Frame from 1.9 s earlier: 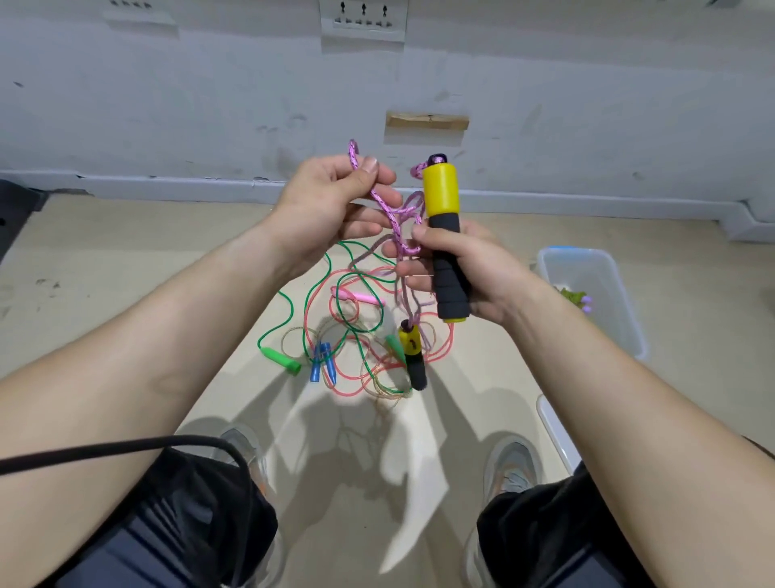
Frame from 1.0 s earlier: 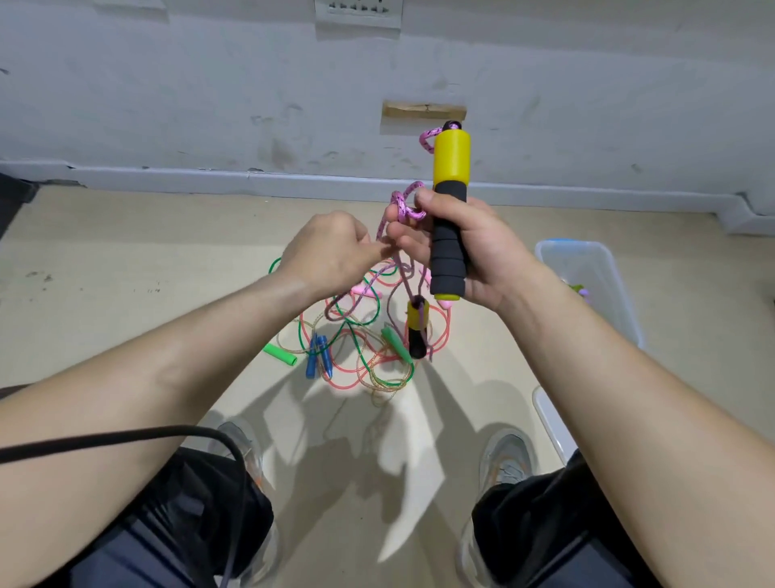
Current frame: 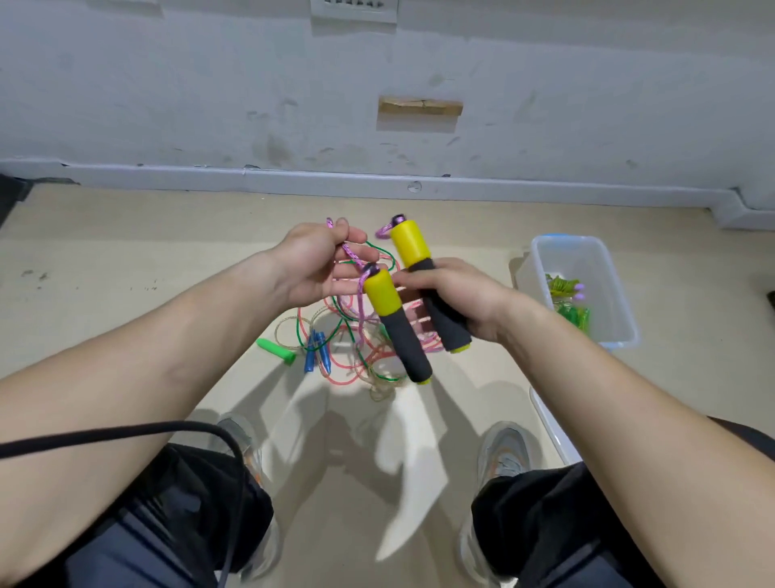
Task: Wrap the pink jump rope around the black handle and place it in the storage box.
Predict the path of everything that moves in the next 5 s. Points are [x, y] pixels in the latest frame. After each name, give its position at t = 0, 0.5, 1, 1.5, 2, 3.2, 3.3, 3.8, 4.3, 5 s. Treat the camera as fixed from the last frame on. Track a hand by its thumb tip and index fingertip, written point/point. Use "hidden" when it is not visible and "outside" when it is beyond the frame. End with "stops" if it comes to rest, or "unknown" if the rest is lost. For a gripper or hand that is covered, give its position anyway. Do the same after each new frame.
pink jump rope with black and yellow handles: [406, 297] [403, 287] [384, 300] [352, 335] [355, 346] [397, 358] [397, 348] [382, 363] [399, 382] [387, 302]
left hand: [345, 221]/[361, 239] [346, 199]/[375, 243] [386, 226]/[402, 246] [412, 312]/[399, 309] [399, 340]/[400, 335] [422, 322]/[431, 318] [419, 325]/[431, 315] [411, 327]/[437, 327] [427, 343]/[455, 331] [378, 233]/[388, 240]
right hand: [395, 282]/[394, 287] [387, 281]/[375, 281] [365, 291]/[358, 300] [435, 309]/[426, 256] [409, 328]/[386, 278] [423, 258]/[431, 252] [431, 252]/[433, 243] [441, 261]/[443, 262] [449, 261]/[447, 258] [414, 278]/[398, 280]

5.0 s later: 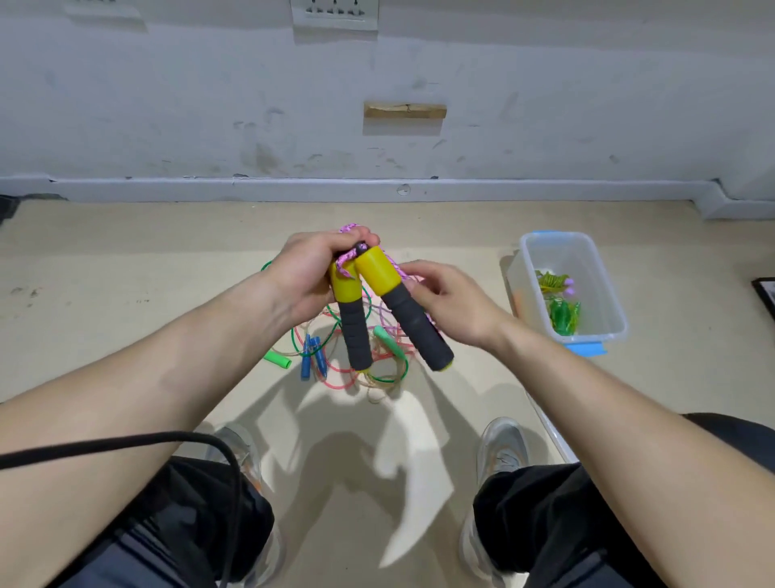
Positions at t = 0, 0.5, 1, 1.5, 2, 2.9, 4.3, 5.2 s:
pink jump rope with black and yellow handles: [378, 303] [374, 316] [366, 310] [364, 281] [364, 259] [376, 328] [381, 323] [375, 326]
left hand: [367, 236]/[376, 242] [362, 245]/[372, 249] [370, 266]/[363, 244] [341, 226]/[325, 223] [352, 230]/[322, 222] [393, 313]/[405, 272] [389, 282]/[391, 255] [393, 287]/[392, 256]
right hand: [404, 279]/[388, 281] [381, 289]/[393, 307] [383, 290]/[383, 308] [342, 332]/[327, 304] [352, 329]/[341, 339] [409, 285]/[405, 282] [425, 287]/[416, 275] [409, 286]/[417, 291]

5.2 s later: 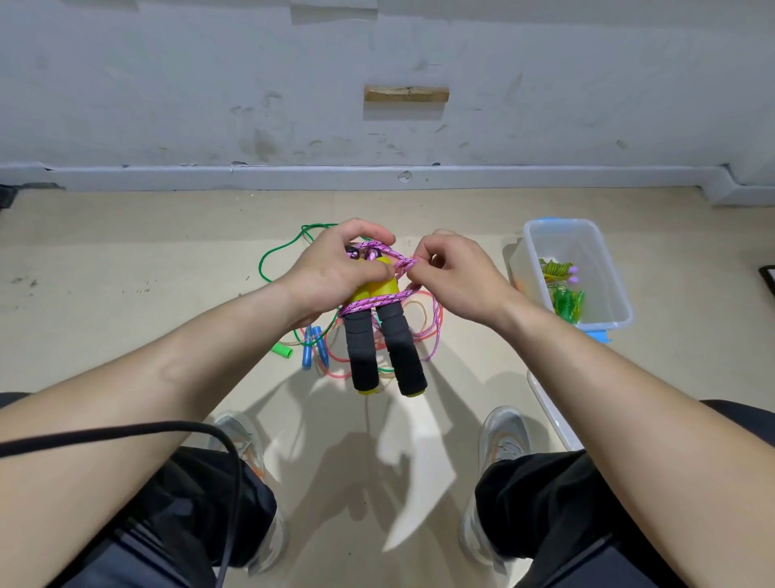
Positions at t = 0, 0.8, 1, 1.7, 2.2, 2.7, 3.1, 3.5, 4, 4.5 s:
pink jump rope with black and yellow handles: [375, 313] [357, 304] [354, 306] [317, 288] [288, 260] [332, 279] [319, 273] [292, 249] [345, 284] [314, 276]
left hand: [394, 273]/[392, 242] [375, 268]/[374, 242] [375, 273]/[376, 248] [327, 259]/[327, 235] [294, 229]/[293, 202] [346, 234]/[345, 210] [331, 233]/[330, 208] [292, 215]/[295, 188] [351, 237]/[350, 213] [323, 238]/[323, 214]
right hand: [410, 272]/[418, 278] [407, 260]/[409, 259] [410, 253]/[408, 257] [406, 309]/[418, 305] [433, 289]/[440, 298] [368, 272]/[375, 260] [390, 247]/[393, 260] [467, 273]/[477, 293] [376, 268]/[385, 274] [427, 230]/[431, 254]

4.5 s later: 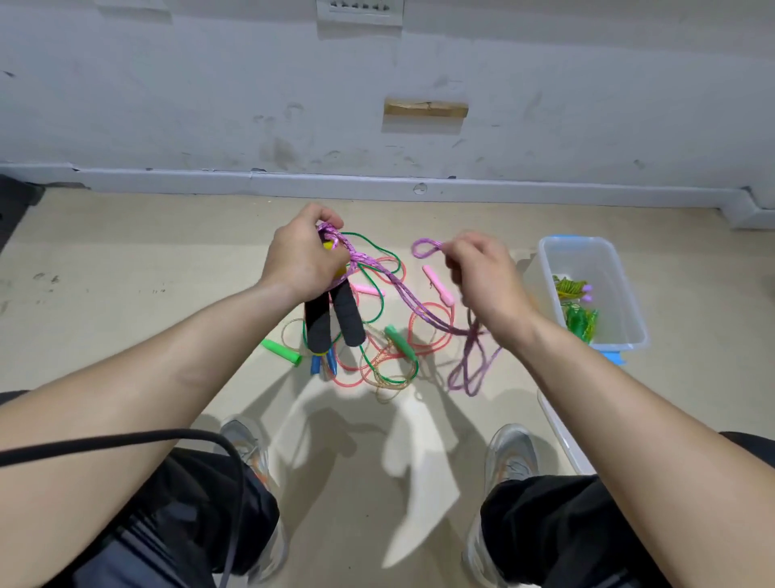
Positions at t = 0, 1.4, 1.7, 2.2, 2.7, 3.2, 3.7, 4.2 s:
pink jump rope with black and yellow handles: [331, 286] [404, 307] [415, 299] [418, 287] [400, 267] [418, 301] [428, 266] [389, 252]
left hand: [340, 249]/[342, 226] [418, 262]/[407, 245] [411, 256]/[404, 244] [399, 239]/[414, 232] [362, 229]/[361, 215] [402, 254]/[406, 238] [389, 230]/[406, 232] [357, 213]/[353, 200]
right hand: [445, 246]/[448, 269] [462, 230]/[464, 247] [472, 235]/[468, 239] [470, 235]/[492, 262] [390, 307]/[376, 331] [418, 287]/[422, 286] [434, 295]/[427, 288] [398, 287]/[402, 316]

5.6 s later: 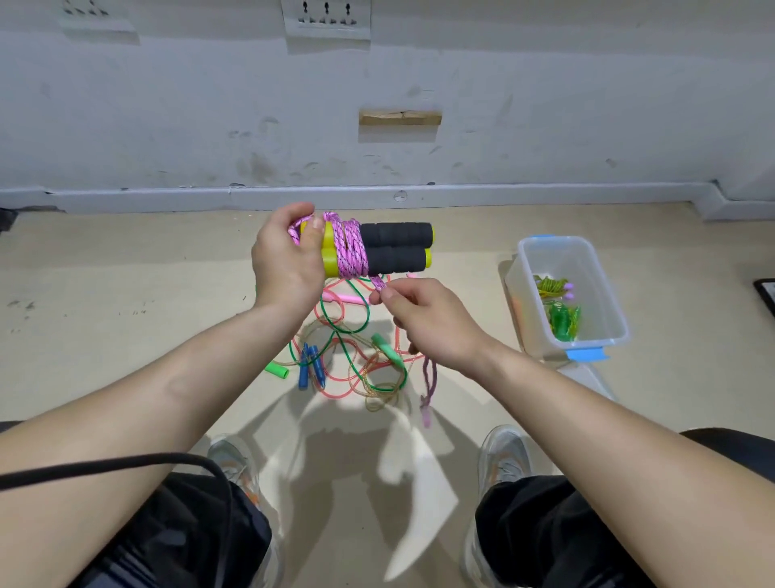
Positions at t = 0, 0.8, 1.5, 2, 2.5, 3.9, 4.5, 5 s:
pink jump rope with black and yellow handles: [361, 247] [401, 302] [363, 252] [353, 238] [374, 250] [360, 274] [371, 301] [362, 279]
left hand: [315, 217]/[311, 209] [379, 250]/[392, 237] [325, 216]/[320, 199] [307, 204]/[307, 201] [332, 229]/[343, 209] [365, 263]/[345, 252] [382, 296]/[361, 280] [340, 248]/[341, 245]
right hand: [384, 289]/[375, 313] [411, 267]/[427, 272] [382, 288]/[397, 315] [404, 291]/[370, 281] [412, 273]/[397, 297] [422, 287]/[446, 309] [389, 317]/[393, 331] [400, 303]/[401, 316]

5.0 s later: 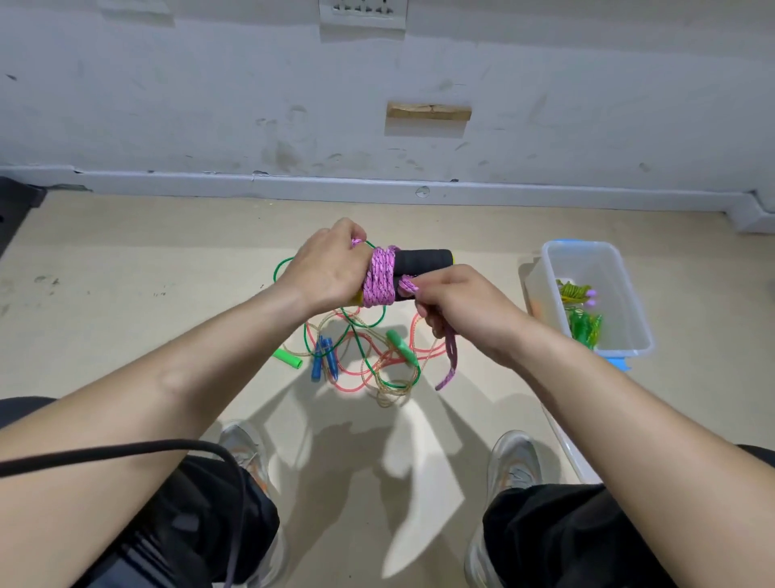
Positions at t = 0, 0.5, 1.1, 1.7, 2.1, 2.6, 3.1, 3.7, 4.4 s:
pink jump rope with black and yellow handles: [387, 274] [383, 275] [419, 330] [418, 315] [412, 308] [411, 313] [416, 316] [418, 334] [403, 326]
left hand: [367, 242]/[367, 238] [396, 263]/[379, 238] [401, 276]/[404, 280] [387, 261]/[397, 278] [390, 265]/[400, 273] [395, 272]/[402, 278] [401, 280]/[411, 288] [412, 302]/[415, 297] [398, 297]/[408, 287]
right hand: [426, 301]/[427, 315] [421, 322]/[380, 310] [446, 228]/[427, 248] [429, 254]/[422, 269] [427, 265]/[428, 276] [410, 273]/[414, 279] [409, 283]/[410, 278] [418, 309]/[420, 297] [407, 281]/[416, 287]

